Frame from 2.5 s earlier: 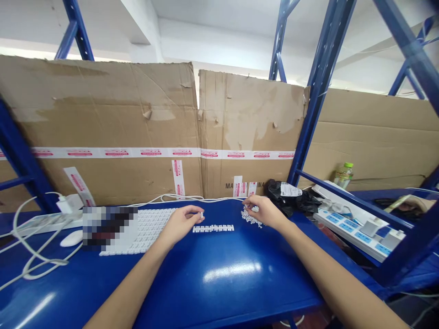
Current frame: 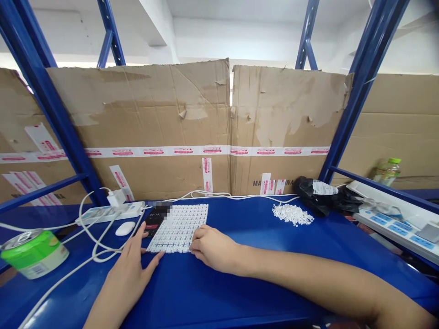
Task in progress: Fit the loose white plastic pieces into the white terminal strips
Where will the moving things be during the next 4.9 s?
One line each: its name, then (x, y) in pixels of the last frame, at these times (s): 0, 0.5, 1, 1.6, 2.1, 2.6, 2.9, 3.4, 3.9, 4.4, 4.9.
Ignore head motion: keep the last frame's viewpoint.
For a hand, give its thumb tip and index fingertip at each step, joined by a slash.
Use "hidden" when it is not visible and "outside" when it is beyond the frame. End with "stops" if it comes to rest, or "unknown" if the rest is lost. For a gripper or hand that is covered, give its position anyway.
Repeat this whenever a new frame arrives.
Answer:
left hand: (160, 247)/(144, 221) (154, 247)/(140, 223) (164, 248)/(147, 223) (168, 246)/(147, 223) (178, 246)/(148, 219) (139, 253)/(136, 236) (141, 246)/(141, 233) (144, 253)/(135, 234) (140, 262)/(139, 249) (142, 258)/(142, 243) (144, 253)/(144, 235)
right hand: (193, 253)/(197, 257) (196, 253)/(195, 251) (198, 254)/(191, 247) (199, 253)/(193, 245) (197, 255)/(193, 245) (198, 253)/(195, 242) (200, 252)/(196, 242) (205, 219)/(198, 218) (185, 206)/(178, 202) (182, 207)/(174, 205) (183, 207)/(174, 203)

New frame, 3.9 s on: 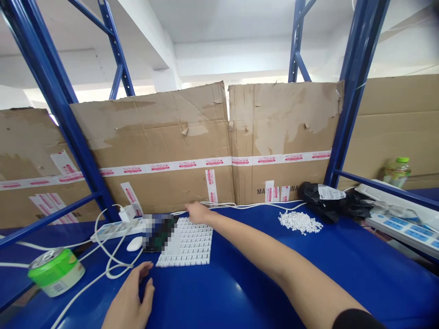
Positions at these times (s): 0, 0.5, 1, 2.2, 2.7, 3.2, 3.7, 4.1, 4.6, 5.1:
grid of white terminal blocks: (189, 242) (189, 242) (188, 243) (191, 242) (202, 243) (215, 243) (231, 244) (245, 243) (263, 243) (263, 242)
left hand: (150, 278)/(149, 264) (152, 273)/(152, 257) (154, 268)/(154, 249) (159, 265)/(161, 250) (170, 265)/(173, 249) (186, 266)/(189, 248) (204, 267)/(206, 248) (221, 265)/(221, 246) (240, 264)/(239, 244) (198, 251)/(186, 242)
right hand: (191, 218)/(185, 215) (189, 219)/(181, 217) (189, 219)/(180, 216) (186, 214)/(178, 216) (194, 215)/(186, 215) (203, 216)/(196, 216) (215, 217)/(208, 215) (227, 216)/(220, 214) (239, 216)/(232, 212) (243, 213)/(236, 208)

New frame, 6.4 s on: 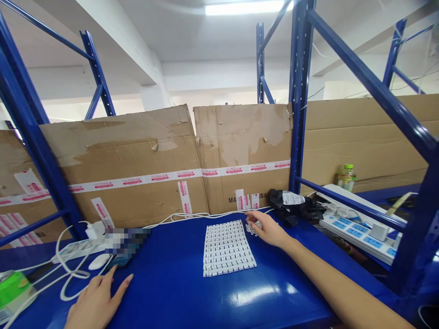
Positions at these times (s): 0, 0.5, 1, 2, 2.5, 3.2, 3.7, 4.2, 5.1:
left hand: (129, 274)/(118, 269) (130, 261)/(123, 257) (124, 268)/(120, 261) (130, 261)/(123, 256) (126, 260)/(119, 253) (128, 255)/(117, 244) (130, 255)/(118, 239) stops
right hand: (250, 222)/(244, 216) (250, 222)/(244, 215) (250, 222)/(243, 215) (250, 225)/(242, 217) (250, 225)/(243, 217) (250, 226)/(242, 217) (251, 226)/(243, 218) (251, 228)/(242, 219) (257, 216)/(253, 210)

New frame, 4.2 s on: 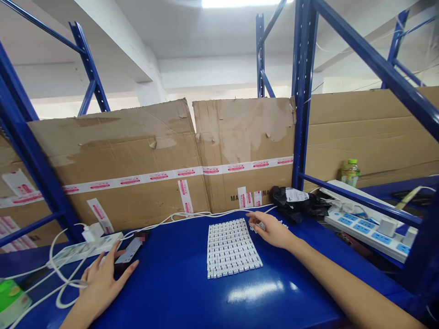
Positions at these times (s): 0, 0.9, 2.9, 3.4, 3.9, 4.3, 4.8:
right hand: (255, 226)/(246, 217) (262, 213)/(256, 208) (262, 215)/(256, 208) (262, 215)/(257, 209) (264, 215)/(259, 209) (267, 223)/(261, 219) (269, 218)/(264, 221)

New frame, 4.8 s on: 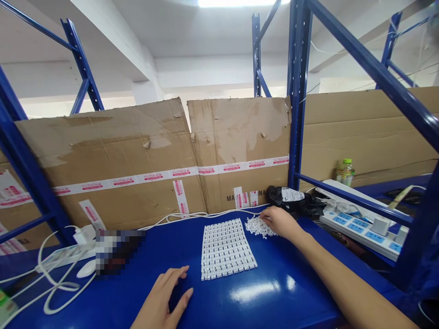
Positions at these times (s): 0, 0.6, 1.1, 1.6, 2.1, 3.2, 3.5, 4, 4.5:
small white terminal block: hidden (205, 278) (194, 274) (230, 223) (234, 230) (219, 222) (217, 222) (232, 230) (233, 231)
left hand: (188, 288)/(191, 269) (199, 294)/(206, 274) (195, 276)/(196, 276) (233, 224)/(232, 219) (238, 232)/(239, 224) (224, 223)/(221, 220) (222, 222)/(218, 219) (236, 236)/(233, 229) (241, 237)/(234, 230)
right hand: (265, 218)/(260, 221) (262, 220)/(257, 221) (265, 221)/(259, 221) (243, 225)/(243, 225) (238, 231)/(237, 230) (251, 228)/(245, 225) (250, 228)/(247, 231) (237, 232)/(236, 232) (238, 232)/(238, 232)

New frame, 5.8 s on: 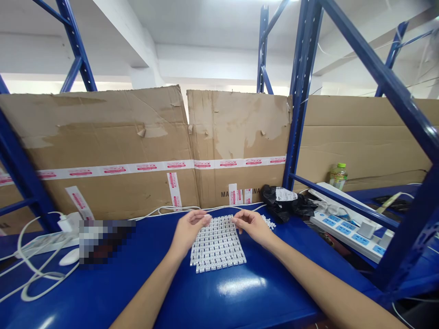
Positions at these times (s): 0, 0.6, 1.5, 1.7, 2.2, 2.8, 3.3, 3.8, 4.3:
small white terminal block: (208, 218) (172, 222) (168, 225) stops
small white terminal block: (198, 270) (198, 270) (199, 271) (193, 283) (180, 270) (182, 241) (210, 225) (219, 222) (225, 226)
left hand: (212, 217)/(209, 214) (177, 221)/(177, 222) (205, 270)/(180, 281) (198, 285)/(179, 282) (181, 270)/(174, 271) (181, 242)/(181, 240) (213, 228)/(213, 224) (220, 224)/(220, 219) (228, 230)/(225, 219)
right hand: (232, 218)/(235, 222) (240, 215)/(243, 218) (244, 211)/(247, 215) (248, 213)/(246, 214) (247, 221)/(243, 221) (251, 211)/(250, 212) (252, 215)/(249, 215) (243, 212)/(241, 209) (230, 222)/(229, 220)

